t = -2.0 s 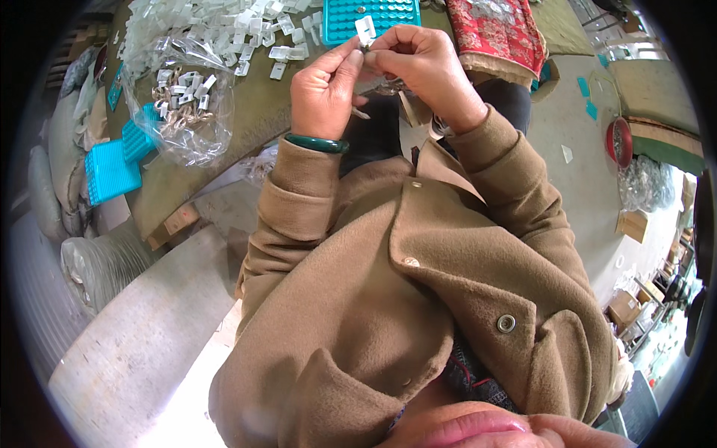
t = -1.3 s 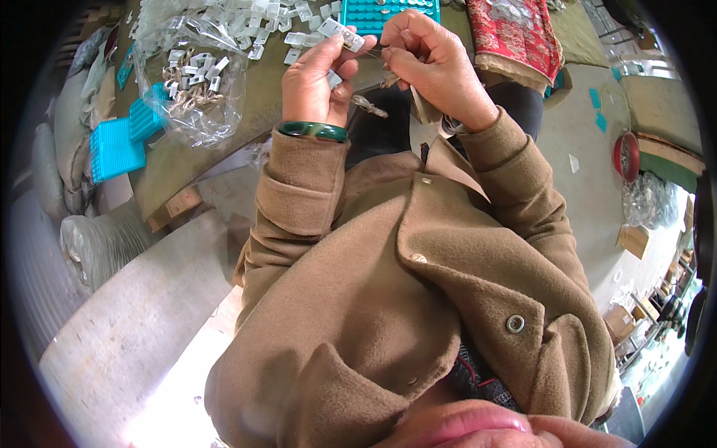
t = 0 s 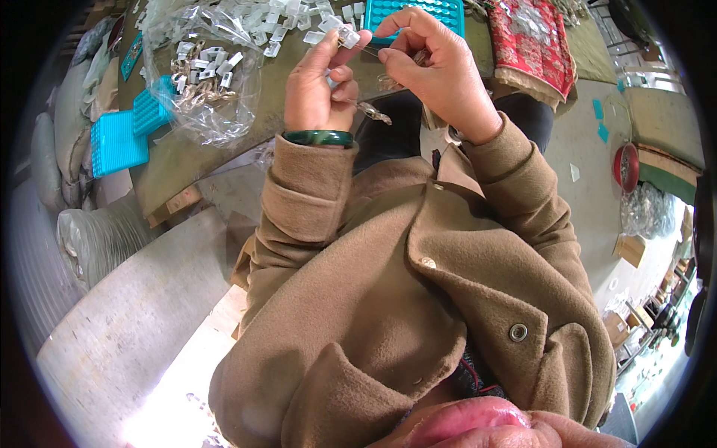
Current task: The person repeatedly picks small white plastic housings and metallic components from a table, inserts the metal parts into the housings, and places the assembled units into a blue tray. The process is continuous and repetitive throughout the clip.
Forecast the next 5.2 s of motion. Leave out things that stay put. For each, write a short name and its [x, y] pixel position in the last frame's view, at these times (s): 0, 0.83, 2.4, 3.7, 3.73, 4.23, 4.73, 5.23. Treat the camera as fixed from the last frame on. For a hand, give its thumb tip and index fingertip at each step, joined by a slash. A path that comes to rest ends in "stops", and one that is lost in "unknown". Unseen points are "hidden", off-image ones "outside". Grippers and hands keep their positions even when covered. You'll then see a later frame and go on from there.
white hinged plastic housing: [342, 32] [349, 21] [318, 31] [310, 27] [310, 27] [312, 29] [316, 36] [336, 35]
coiled LED wire bundle: [403, 71] [406, 70] [377, 62] [375, 48] [377, 48] [372, 58] [372, 75] [376, 71]
closed white housing with coiled wire: [361, 105] hidden [353, 102] hidden hidden [351, 108] [346, 115] [347, 114]
left hand: [326, 32]/[340, 31] [355, 31]/[351, 23] [304, 32]/[324, 25] [301, 30]/[320, 23] [299, 31]/[320, 23] [297, 35]/[318, 22] [305, 36]/[322, 27] [315, 34]/[335, 33]
right hand: [386, 51]/[384, 41] [387, 46]/[373, 55] [356, 39]/[347, 47] [352, 31]/[343, 44] [353, 31]/[343, 44] [360, 32]/[359, 40] [364, 50]/[365, 52] [376, 57]/[370, 44]

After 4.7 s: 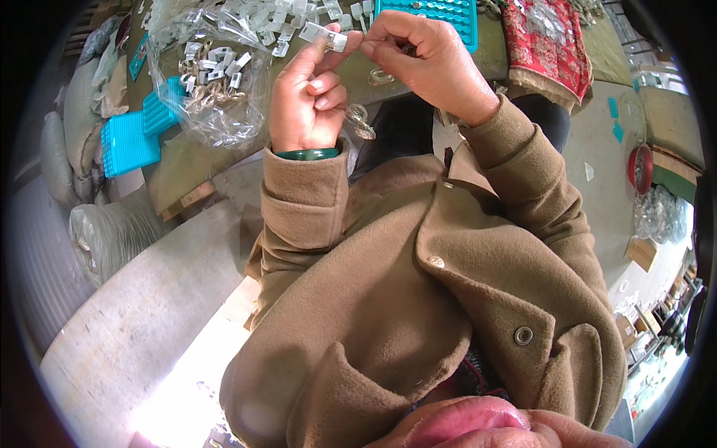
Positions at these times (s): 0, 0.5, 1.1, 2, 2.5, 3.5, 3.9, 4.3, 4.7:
white hinged plastic housing: [324, 37] [344, 35] [399, 51] [384, 38] [383, 37] [385, 36] [386, 36] [389, 34] [370, 42]
coiled LED wire bundle: [382, 77] [386, 73] [396, 78] [408, 85] [406, 79] [408, 80] [405, 81] [408, 83] [399, 94]
closed white housing with coiled wire: [356, 118] [358, 116] [366, 114] [377, 112] [376, 108] [380, 107] [378, 109] [383, 107] [371, 113]
left hand: [312, 38]/[330, 27] [322, 35]/[343, 33] [400, 73]/[397, 62] [373, 46]/[385, 44] [374, 47]/[385, 43] [379, 47]/[390, 43] [383, 49]/[390, 43] [389, 53]/[392, 46] [366, 49]/[374, 48]
right hand: [373, 51]/[374, 54] [386, 58]/[380, 45] [409, 68]/[421, 72] [425, 17]/[427, 10] [432, 3]/[435, 2] [428, 20]/[433, 18] [404, 41]/[404, 32] [407, 59]/[407, 55] [436, 46]/[437, 32]

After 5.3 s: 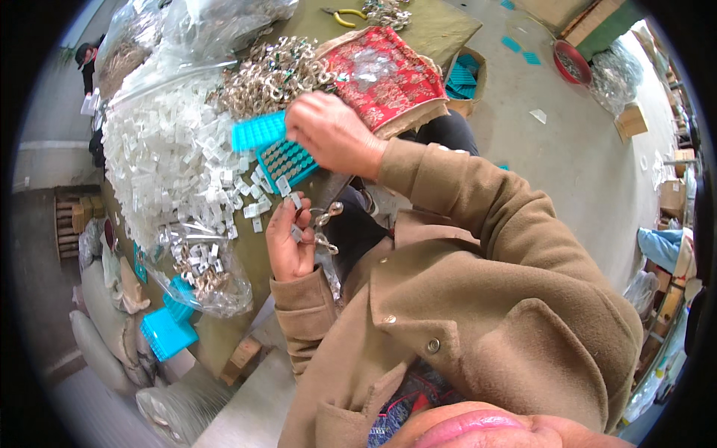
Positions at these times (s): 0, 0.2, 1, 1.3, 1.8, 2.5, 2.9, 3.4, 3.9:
white hinged plastic housing: [289, 193] [295, 190] [313, 182] [303, 192] [309, 183] [309, 186] [307, 186] [311, 189] [312, 195]
coiled LED wire bundle: [329, 214] [333, 206] [350, 200] [340, 210] [341, 204] [336, 210] [345, 209] [347, 210] [344, 216]
closed white housing with coiled wire: [318, 239] [324, 238] [340, 234] [333, 241] [340, 236] [340, 238] [343, 241] [351, 240] [362, 243]
nearly empty blue battery tray: [264, 131] [289, 87] [444, 22] [438, 40] stops
left hand: [284, 201]/[291, 195] [290, 199]/[298, 193] [308, 192]/[318, 186] [301, 201]/[307, 196] [314, 196]/[319, 187] [322, 198]/[319, 183] [312, 201]/[316, 185] [303, 202]/[311, 191] [297, 199]/[310, 192]
right hand: [294, 136]/[296, 128] [310, 85]/[308, 96] [417, 35]/[421, 28] [333, 132]/[330, 126] [329, 147]/[327, 141] [324, 190]/[316, 192] [308, 181]/[305, 183] [305, 183]/[297, 195] [319, 207]/[296, 193]

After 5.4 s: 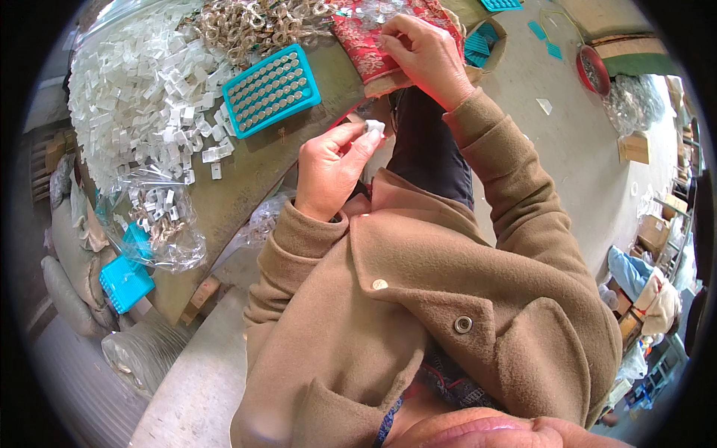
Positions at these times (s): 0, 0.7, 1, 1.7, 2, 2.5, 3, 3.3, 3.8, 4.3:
white hinged plastic housing: [374, 130] [323, 115] [322, 123] [306, 148] [277, 163] hidden hidden hidden hidden hidden
coiled LED wire bundle: hidden [344, 133] [343, 144] [324, 164] hidden hidden hidden hidden hidden hidden
closed white housing with coiled wire: hidden [336, 178] [341, 185] [318, 202] [285, 219] hidden hidden hidden hidden hidden
white hinged plastic housing: hidden hidden hidden hidden hidden hidden [219, 148] [206, 150] [203, 162] [215, 166]
left hand: [371, 135]/[373, 127] [303, 119]/[325, 113] [308, 122]/[325, 124] [290, 144]/[307, 152] [260, 157]/[280, 159] [149, 189]/[143, 184] [221, 151]/[212, 143] [215, 149]/[207, 148] [200, 163]/[203, 165] [195, 162]/[203, 154]
right hand: [383, 42]/[388, 38] [345, 103]/[344, 96] [337, 119]/[326, 110] [311, 142]/[308, 137] [280, 156]/[279, 152] [241, 118]/[240, 115] [246, 29]/[255, 23] [222, 54]/[224, 52] [227, 61]/[231, 56] [186, 64]/[183, 63]

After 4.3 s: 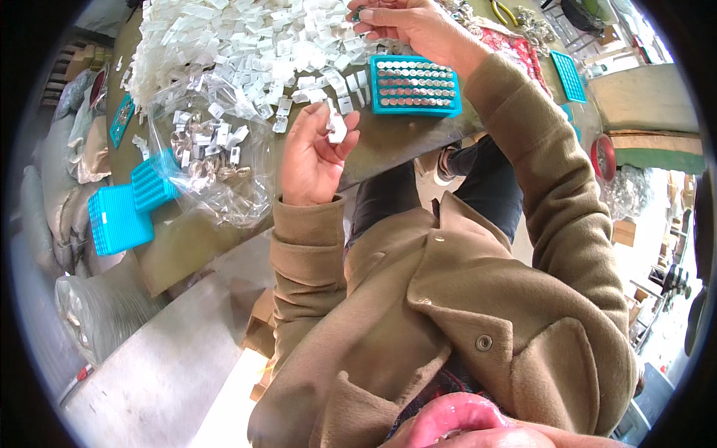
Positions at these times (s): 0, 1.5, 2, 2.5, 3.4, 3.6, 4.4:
white hinged plastic housing: [335, 123] [388, 133] [396, 133] [376, 134] [415, 105] [424, 108] [394, 118]
coiled LED wire bundle: [364, 13] [459, 154] [450, 149] [433, 150] [441, 166] [443, 165] [436, 149]
left hand: [314, 108]/[326, 106] [414, 127]/[409, 118] [421, 127]/[418, 121] [383, 110]/[397, 106] [417, 126]/[411, 100] [417, 128]/[413, 105] [389, 125]/[400, 114]
right hand: [364, 12]/[355, 10] [437, 117]/[429, 110] [433, 121]/[430, 118] [442, 121]/[438, 118] [434, 127]/[426, 125] [432, 128]/[426, 124] [430, 133]/[428, 126]

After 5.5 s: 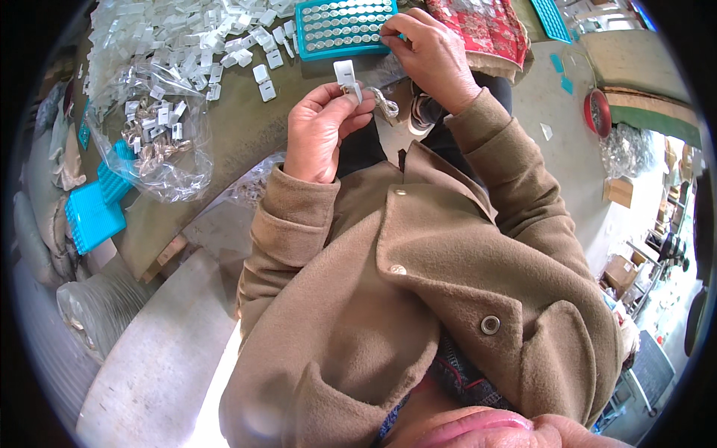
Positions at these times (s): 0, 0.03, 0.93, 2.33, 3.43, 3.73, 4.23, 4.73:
white hinged plastic housing: [348, 82] [348, 79] [341, 64] [343, 69] [274, 67] [275, 66] [319, 67] [328, 58]
coiled LED wire bundle: [384, 105] [384, 105] [377, 101] [367, 105] [314, 96] [315, 97] [354, 108] [363, 105]
left hand: [349, 92]/[356, 86] [348, 91]/[355, 85] [341, 82]/[348, 73] [344, 86]/[346, 74] [268, 77]/[280, 71] [270, 79]/[281, 72] [310, 78]/[322, 76] [329, 79]/[337, 69]
right hand: [391, 37]/[392, 32] [392, 36]/[394, 31] [386, 37]/[381, 32] [362, 83]/[354, 79] [304, 25]/[307, 43] [323, 2]/[316, 15] [355, 31]/[362, 28] [361, 56]/[359, 47]

